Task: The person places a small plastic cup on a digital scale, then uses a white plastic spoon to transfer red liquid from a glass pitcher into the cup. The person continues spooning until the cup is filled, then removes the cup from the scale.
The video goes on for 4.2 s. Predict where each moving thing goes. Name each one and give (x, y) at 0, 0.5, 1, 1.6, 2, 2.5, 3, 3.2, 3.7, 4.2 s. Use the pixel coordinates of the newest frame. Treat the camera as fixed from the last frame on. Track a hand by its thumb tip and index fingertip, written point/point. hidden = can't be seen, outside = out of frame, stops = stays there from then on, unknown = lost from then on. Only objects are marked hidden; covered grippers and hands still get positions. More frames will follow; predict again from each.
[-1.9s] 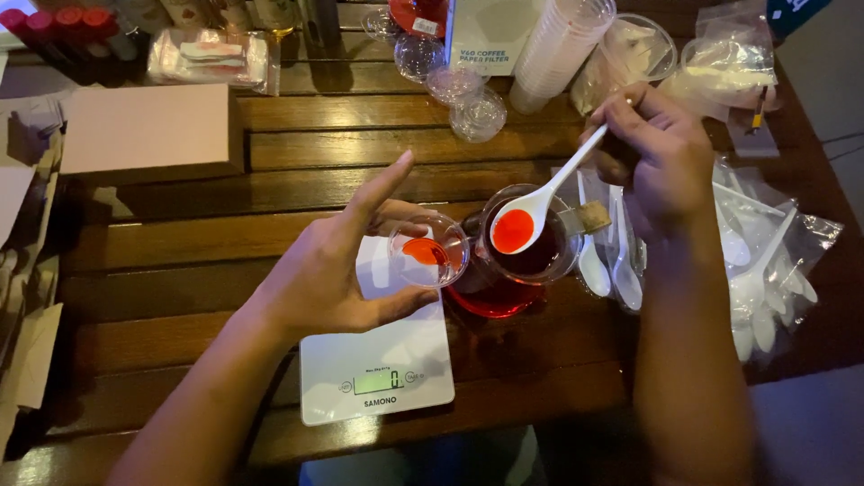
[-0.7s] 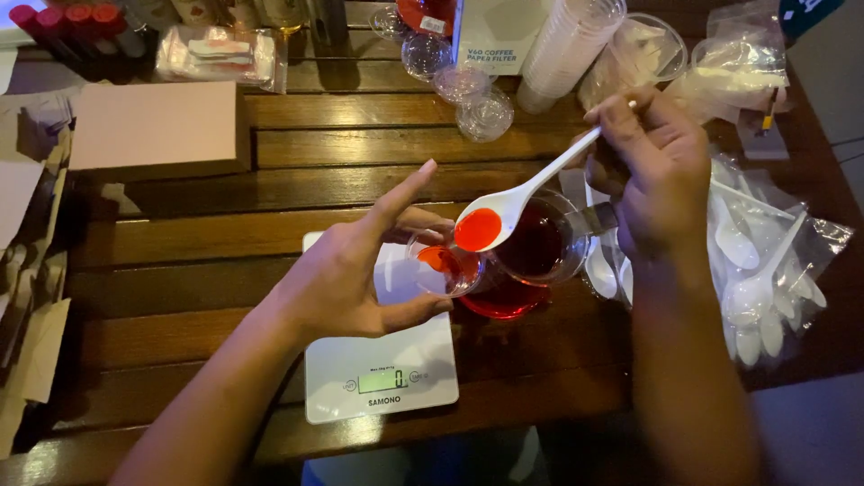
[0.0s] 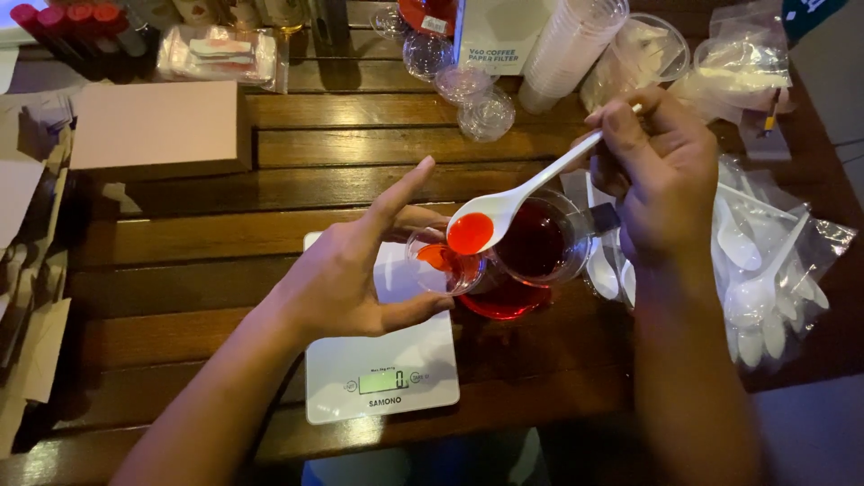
white plastic spoon: (527, 190) (526, 190) (526, 195) (524, 204) (525, 212) (603, 176) (556, 193) (550, 196) (560, 192) (561, 190)
left hand: (448, 303)/(425, 161) (448, 304)/(422, 160) (445, 305)/(421, 157) (447, 302)/(418, 155) (446, 301)/(414, 153) stops
right hand: (610, 106)/(596, 130) (612, 109)/(599, 126) (613, 121)/(599, 137) (614, 140)/(598, 151) (607, 152)/(589, 150) (712, 84)/(687, 97) (601, 125)/(586, 131) (585, 134)/(570, 141) (615, 107)/(595, 120) (617, 106)/(600, 118)

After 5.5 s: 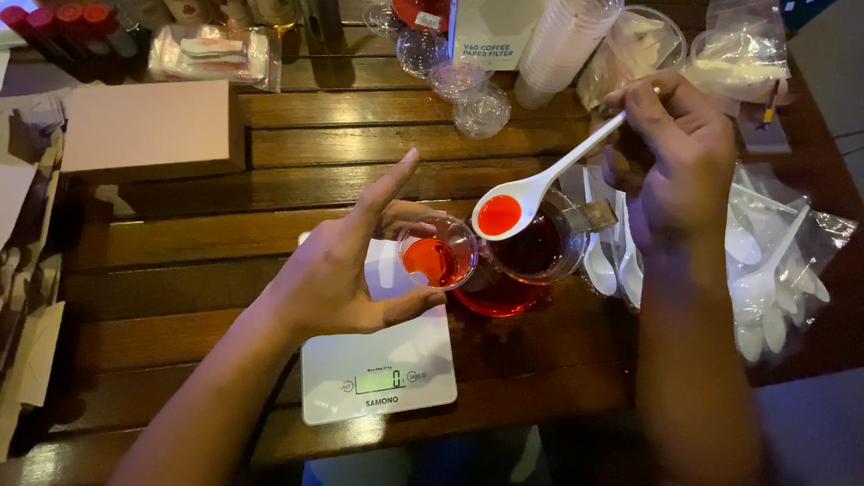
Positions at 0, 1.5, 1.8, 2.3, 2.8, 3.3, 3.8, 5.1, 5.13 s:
white plastic spoon: (553, 173) (519, 183) (517, 188) (518, 195) (518, 194) (597, 182) (548, 194) (559, 178) (559, 178)
right hand: (631, 89)/(620, 109) (600, 108)/(584, 118) (602, 113)/(583, 120) (598, 121)/(582, 125) (596, 123)/(577, 127) (675, 87)/(666, 90) (579, 136)/(563, 143) (622, 94)/(609, 103) (625, 93)/(610, 103)

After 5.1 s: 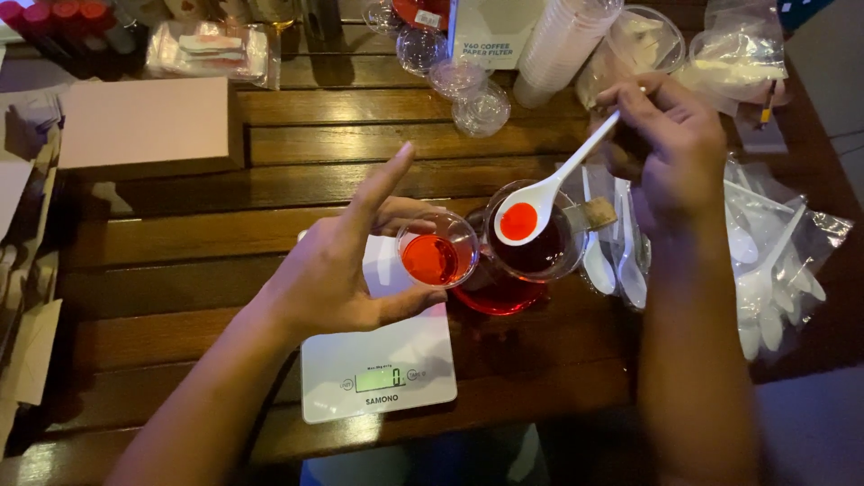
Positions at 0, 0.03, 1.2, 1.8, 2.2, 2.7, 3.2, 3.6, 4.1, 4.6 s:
white plastic spoon: (559, 177) (559, 177) (520, 179) (519, 180) (519, 181) (521, 182) (530, 176) (582, 180) (552, 197) (563, 183)
right hand: (622, 94)/(609, 103) (626, 92)/(611, 103) (603, 102)/(586, 116) (601, 103)/(582, 116) (602, 106)/(582, 117) (599, 111)/(582, 118) (619, 102)/(600, 113) (658, 88)/(638, 89) (590, 124)/(572, 126) (616, 101)/(595, 109)

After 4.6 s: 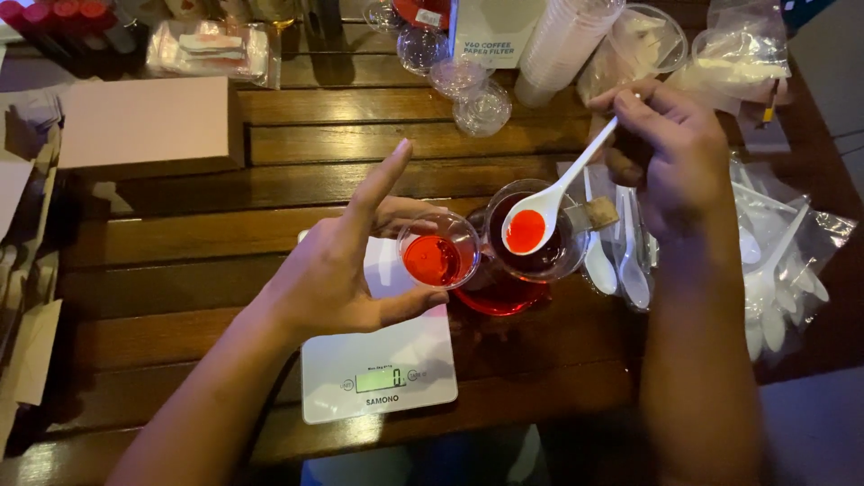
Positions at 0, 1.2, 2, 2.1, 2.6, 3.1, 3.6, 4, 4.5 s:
white plastic spoon: (564, 182) (523, 182) (518, 184) stops
right hand: (618, 99)/(597, 108) (607, 103)/(590, 118) (600, 109)/(584, 121) (600, 109)/(584, 118) (598, 110)/(582, 123) (598, 111)/(582, 124) (594, 114)/(581, 123) (595, 113)/(579, 122) (591, 122)/(575, 127)

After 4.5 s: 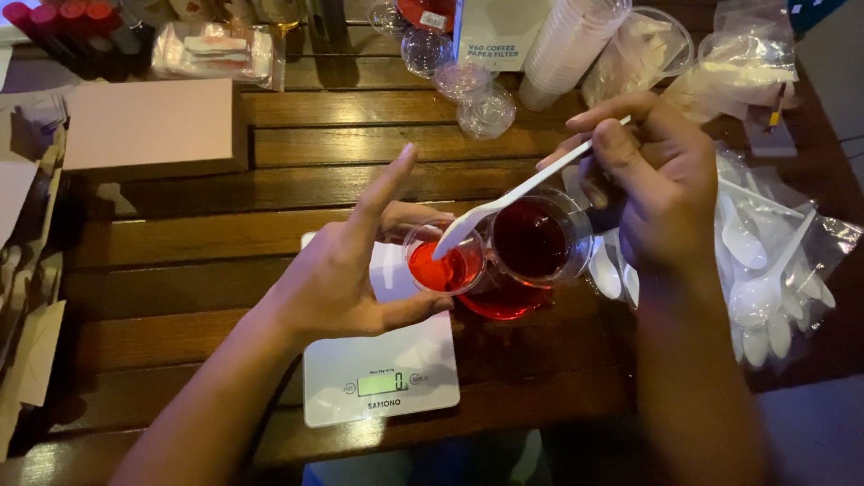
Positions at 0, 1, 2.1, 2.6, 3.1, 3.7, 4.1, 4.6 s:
white plastic spoon: (521, 190) (597, 182) (564, 189) (566, 185) (549, 175) (527, 184) stops
right hand: (596, 126)/(581, 131) (685, 84)/(666, 93) (614, 105)/(590, 112) (628, 98)/(606, 107) (631, 95)/(611, 109) (616, 108)/(596, 116) stops

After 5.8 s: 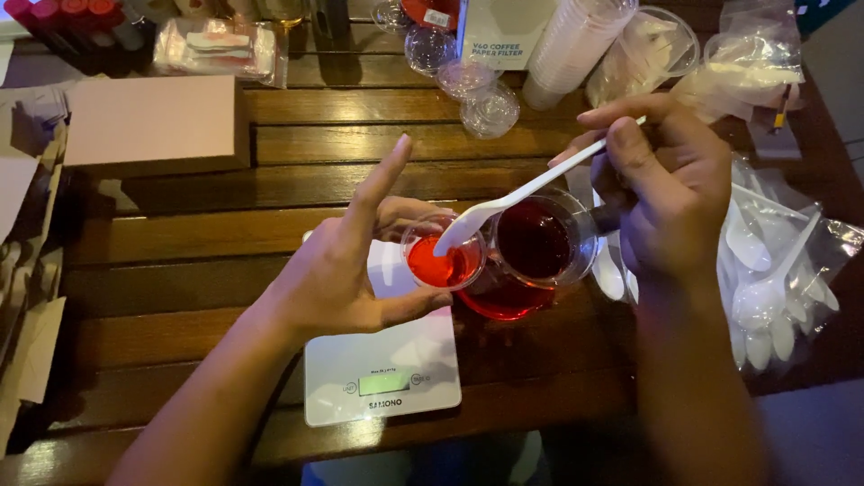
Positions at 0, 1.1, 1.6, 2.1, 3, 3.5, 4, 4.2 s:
white plastic spoon: (527, 190) (578, 193) (560, 193) (570, 187) (566, 177) (531, 189) stops
right hand: (612, 121)/(591, 125) (652, 103)/(622, 111) (607, 117)/(584, 120) (629, 99)/(605, 106) (645, 97)/(625, 105) (622, 109)/(602, 115) (611, 113)/(589, 119) (610, 116)/(588, 119)

